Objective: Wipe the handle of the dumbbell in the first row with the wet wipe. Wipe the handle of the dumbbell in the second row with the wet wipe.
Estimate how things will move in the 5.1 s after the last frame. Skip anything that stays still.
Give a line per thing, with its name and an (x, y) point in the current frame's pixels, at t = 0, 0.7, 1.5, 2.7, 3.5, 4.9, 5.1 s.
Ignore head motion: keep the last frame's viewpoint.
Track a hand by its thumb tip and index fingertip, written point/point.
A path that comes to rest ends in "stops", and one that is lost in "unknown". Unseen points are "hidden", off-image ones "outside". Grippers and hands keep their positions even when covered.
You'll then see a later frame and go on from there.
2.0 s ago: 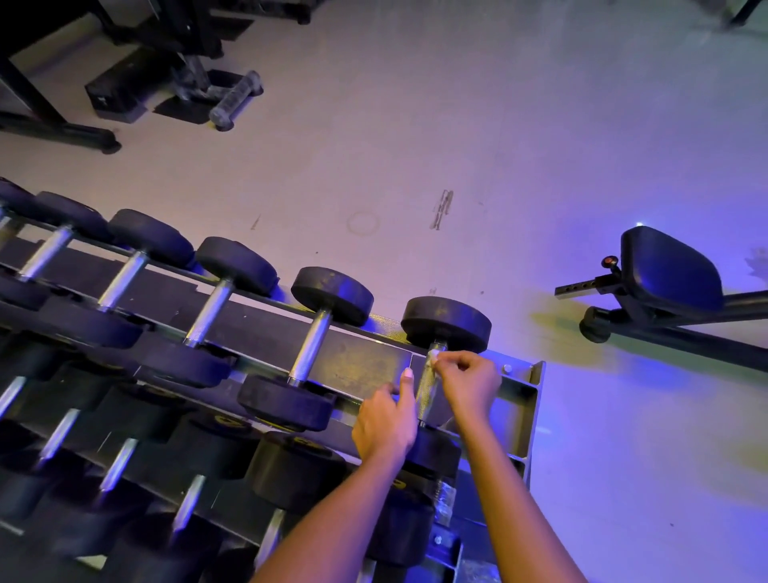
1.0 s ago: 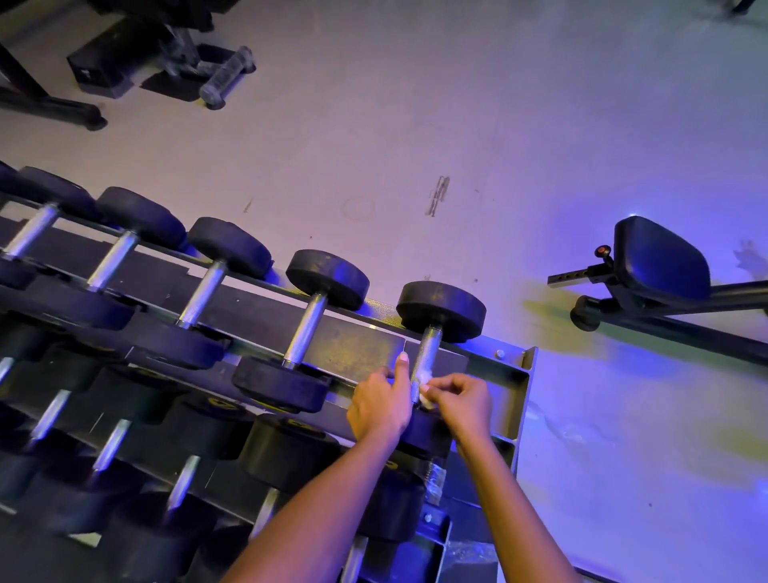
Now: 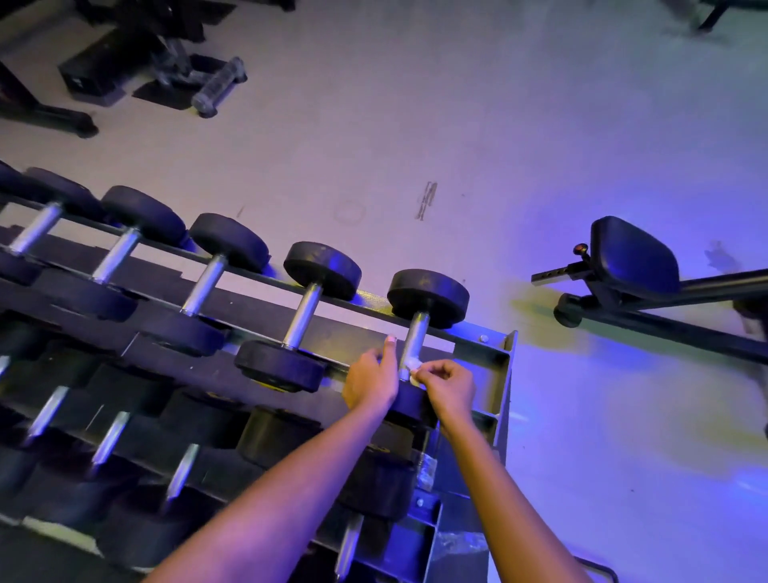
crumpled white wet wipe: (414, 369) (454, 438) outside outside outside outside outside
left hand: (390, 336)/(391, 365) (370, 423)/(381, 426) outside outside outside outside outside
right hand: (413, 376)/(418, 373) (451, 435)/(459, 436) outside outside outside outside outside

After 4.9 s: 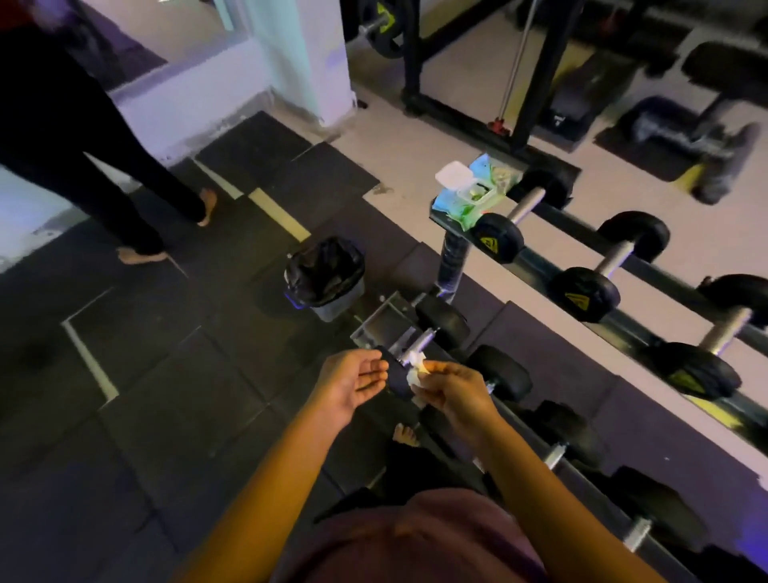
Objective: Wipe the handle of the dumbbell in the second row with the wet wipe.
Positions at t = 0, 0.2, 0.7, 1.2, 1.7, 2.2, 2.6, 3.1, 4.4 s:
crumpled white wet wipe: (416, 369) (420, 331) (426, 323) (415, 351) (407, 353) (427, 331) (418, 340) (409, 353) (427, 336)
left hand: (378, 354)/(386, 356) (384, 312)/(390, 315) (390, 296)/(394, 299) (398, 326)/(401, 330) (395, 335)/(393, 344) (392, 331)/(389, 344) (391, 331)/(388, 344) (393, 335)/(392, 346) (396, 335)/(396, 346)
right hand: (418, 382)/(419, 371) (415, 342)/(418, 334) (419, 330)/(428, 327) (410, 356)/(417, 354) (407, 357)/(411, 354) (428, 339)/(428, 336) (419, 348)/(418, 346) (410, 358)/(413, 357) (424, 339)/(428, 338)

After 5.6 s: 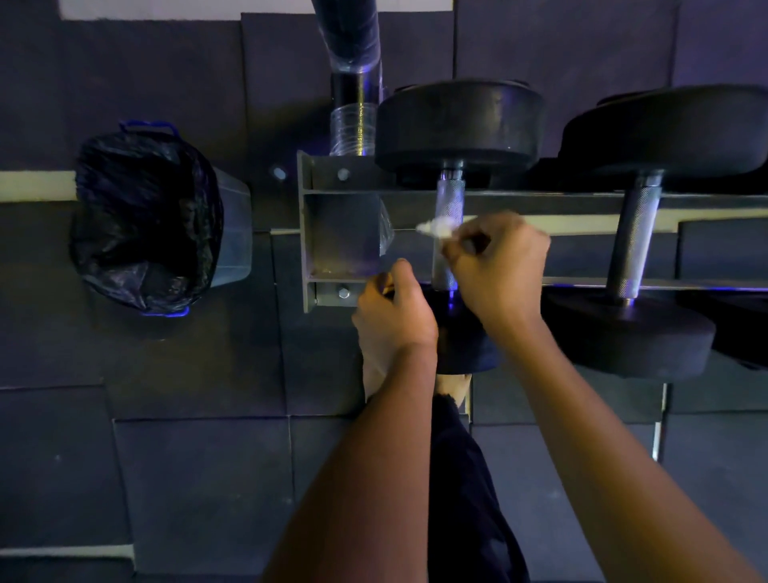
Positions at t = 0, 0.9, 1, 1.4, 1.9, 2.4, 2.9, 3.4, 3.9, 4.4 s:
crumpled white wet wipe: (438, 228) (449, 177) (450, 177) (446, 181) (441, 277) (441, 275) (454, 190) (461, 185) (458, 230) (448, 266)
right hand: (452, 242)/(456, 248) (445, 179)/(458, 183) (450, 175)/(462, 184) (439, 185)/(455, 196) (435, 290)/(457, 289) (439, 286)/(457, 286) (444, 196)/(458, 199) (458, 190)/(465, 192) (455, 243)/(462, 244) (441, 274)/(459, 281)

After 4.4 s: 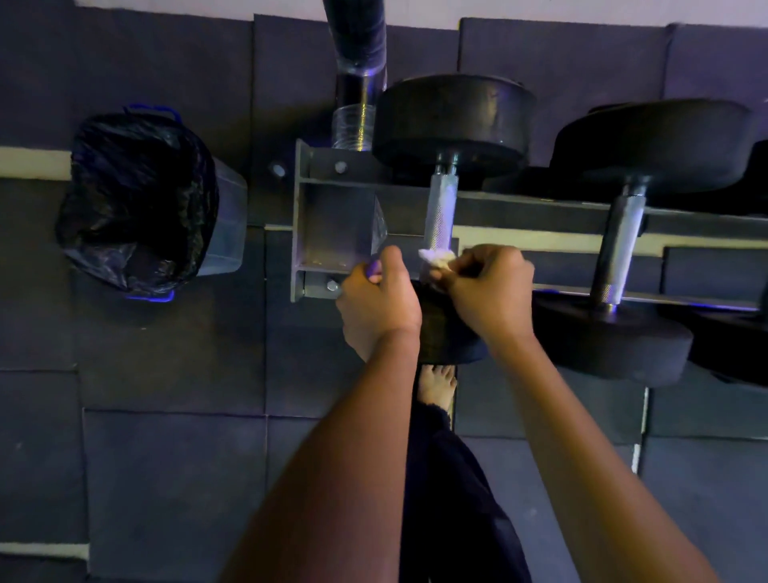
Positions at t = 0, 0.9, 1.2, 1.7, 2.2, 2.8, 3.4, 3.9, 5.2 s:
crumpled white wet wipe: (437, 258) (538, 257) (647, 261) (627, 226) (610, 283) (617, 282) (633, 256) (644, 204) (651, 202)
left hand: (383, 251)/(398, 275) (518, 270)/(518, 276) (590, 266)/(586, 273) (587, 274)/(596, 286) (581, 278)/(595, 292) (581, 279)/(594, 292) (596, 281)/(591, 288) (589, 278)/(596, 292) (587, 275)/(594, 291)
right hand: (429, 266)/(447, 274) (536, 268)/(547, 274) (652, 276)/(656, 271) (638, 241)/(637, 233) (616, 294)/(623, 290) (611, 294)/(628, 295) (616, 272)/(629, 278) (625, 219)/(645, 225) (635, 214)/(654, 221)

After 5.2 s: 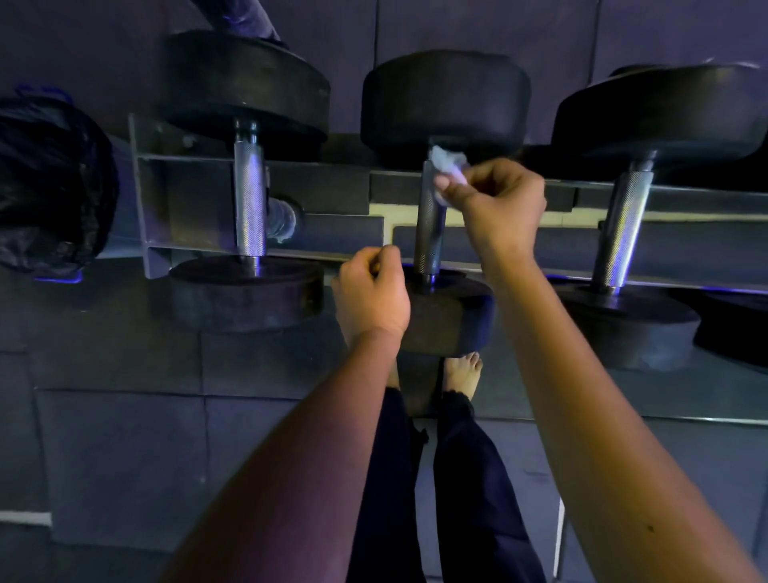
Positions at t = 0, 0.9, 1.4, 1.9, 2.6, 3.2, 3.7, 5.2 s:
crumpled white wet wipe: (448, 166) (436, 158) (446, 160) (423, 260) (433, 256) (450, 172) (443, 213) (435, 183)
left hand: (388, 244)/(405, 261) (381, 253)/(399, 269) (383, 251)/(402, 264) (387, 251)/(405, 260) (383, 250)/(400, 262) (385, 246)/(403, 258) (385, 247)/(401, 264) (374, 254)/(384, 269)
right hand: (436, 180)/(453, 186) (435, 162)/(448, 172) (438, 169)/(456, 174) (418, 277)/(437, 274) (424, 267)/(446, 269) (443, 186)/(448, 184) (443, 228)/(447, 229) (439, 197)/(447, 200)

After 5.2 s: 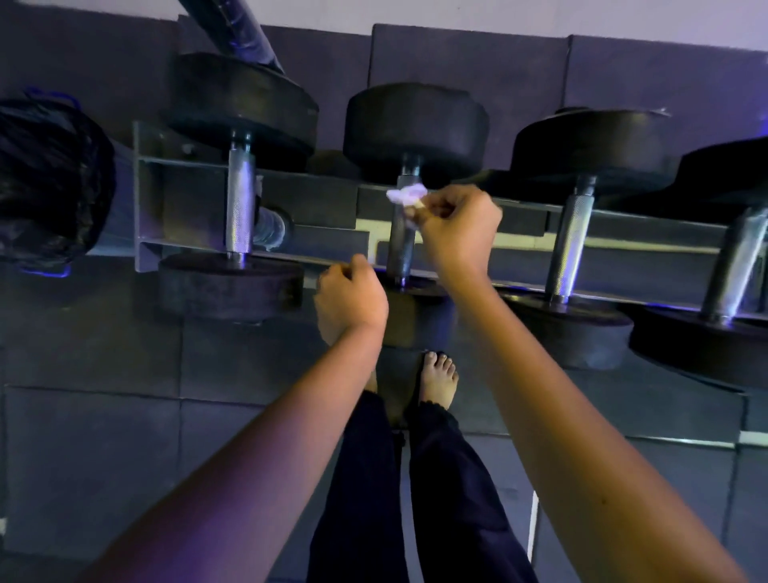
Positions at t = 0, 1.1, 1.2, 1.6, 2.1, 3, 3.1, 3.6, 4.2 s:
crumpled white wet wipe: (407, 196) (398, 237) (395, 258) (406, 175) (420, 218) (418, 195) (411, 233) (412, 259) (614, 271)
left hand: (350, 255)/(360, 271) (355, 252)/(368, 274) (355, 252)/(369, 276) (355, 252)/(369, 276) (356, 254)/(369, 278) (358, 252)/(371, 271) (358, 253)/(371, 278) (349, 255)/(354, 272) (550, 267)/(538, 280)
right hand: (410, 208)/(417, 212) (393, 242)/(411, 251) (396, 266)/(407, 267) (410, 180)/(418, 184) (413, 227)/(416, 230) (413, 209)/(420, 218) (406, 246)/(414, 254) (420, 272)/(420, 265) (637, 288)/(626, 277)

